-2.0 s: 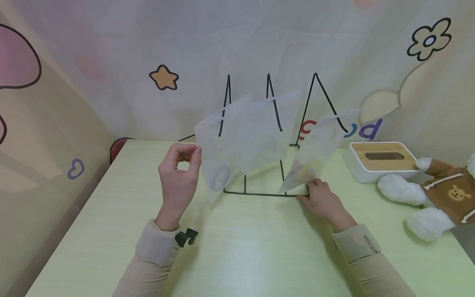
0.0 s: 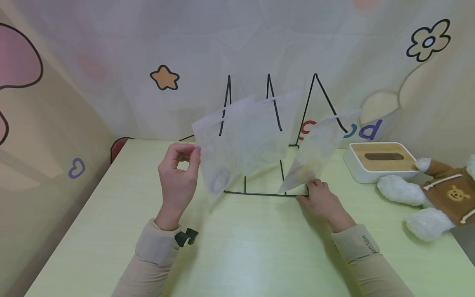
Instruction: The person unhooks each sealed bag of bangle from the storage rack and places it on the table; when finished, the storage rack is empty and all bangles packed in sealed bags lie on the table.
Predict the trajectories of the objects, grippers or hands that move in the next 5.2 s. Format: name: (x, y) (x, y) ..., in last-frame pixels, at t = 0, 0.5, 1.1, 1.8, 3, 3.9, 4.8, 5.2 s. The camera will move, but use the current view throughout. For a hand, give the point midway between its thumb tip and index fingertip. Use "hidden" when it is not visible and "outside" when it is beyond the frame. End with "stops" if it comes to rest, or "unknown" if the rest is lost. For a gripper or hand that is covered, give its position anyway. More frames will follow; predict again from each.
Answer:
sealed bag with purple bangle: (218, 155) (218, 157) (216, 161) (216, 164) (216, 168) (214, 170) (209, 174) (201, 186)
left hand: (203, 149) (201, 149) (199, 150) (197, 150) (195, 155) (194, 156) (192, 158) (188, 162)

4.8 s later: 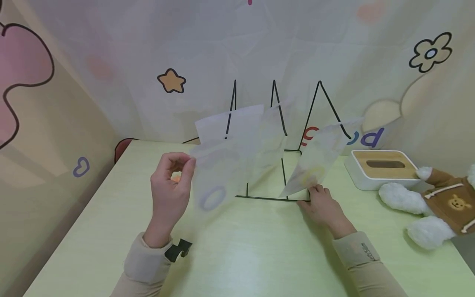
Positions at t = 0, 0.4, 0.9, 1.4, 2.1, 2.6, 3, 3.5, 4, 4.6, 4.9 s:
sealed bag with purple bangle: (215, 176) (207, 188) (189, 204) (184, 225) (181, 236) (184, 237) (184, 236) (181, 232) (181, 231) (190, 236) (190, 236)
left hand: (198, 159) (194, 164) (165, 176) (159, 186) (165, 192) (185, 220) (188, 233) (184, 232) (180, 231) (179, 214) (191, 186)

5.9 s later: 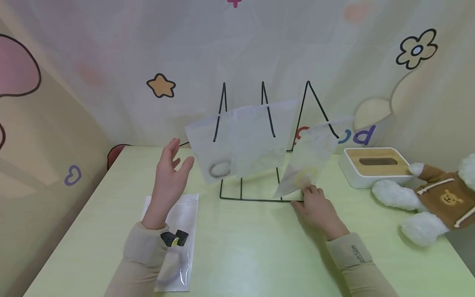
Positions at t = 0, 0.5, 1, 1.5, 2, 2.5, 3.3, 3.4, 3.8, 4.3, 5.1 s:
sealed bag with dark bangle: (214, 148) (214, 148) (214, 148) (214, 148) (217, 149) (216, 153) (212, 161) (211, 162) (210, 166) (209, 168) (207, 173)
left hand: (191, 148) (195, 145) (197, 145) (202, 145) (206, 148) (203, 150) (200, 155) (200, 155) (197, 157) (195, 157) (193, 160)

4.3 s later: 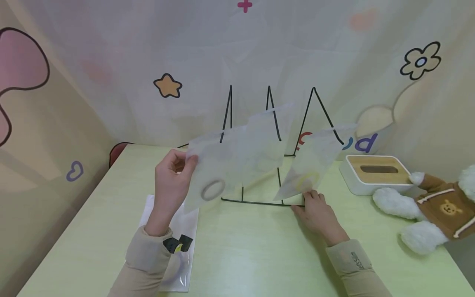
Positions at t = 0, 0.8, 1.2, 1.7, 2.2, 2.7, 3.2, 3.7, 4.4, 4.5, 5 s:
sealed bag with dark bangle: (213, 169) (211, 174) (210, 176) (210, 179) (205, 185) (205, 185) (211, 190) (209, 189) (207, 210) (209, 215) (214, 227)
left hand: (201, 158) (198, 160) (197, 162) (195, 165) (192, 167) (193, 168) (200, 173) (198, 172) (202, 180) (205, 185) (207, 193)

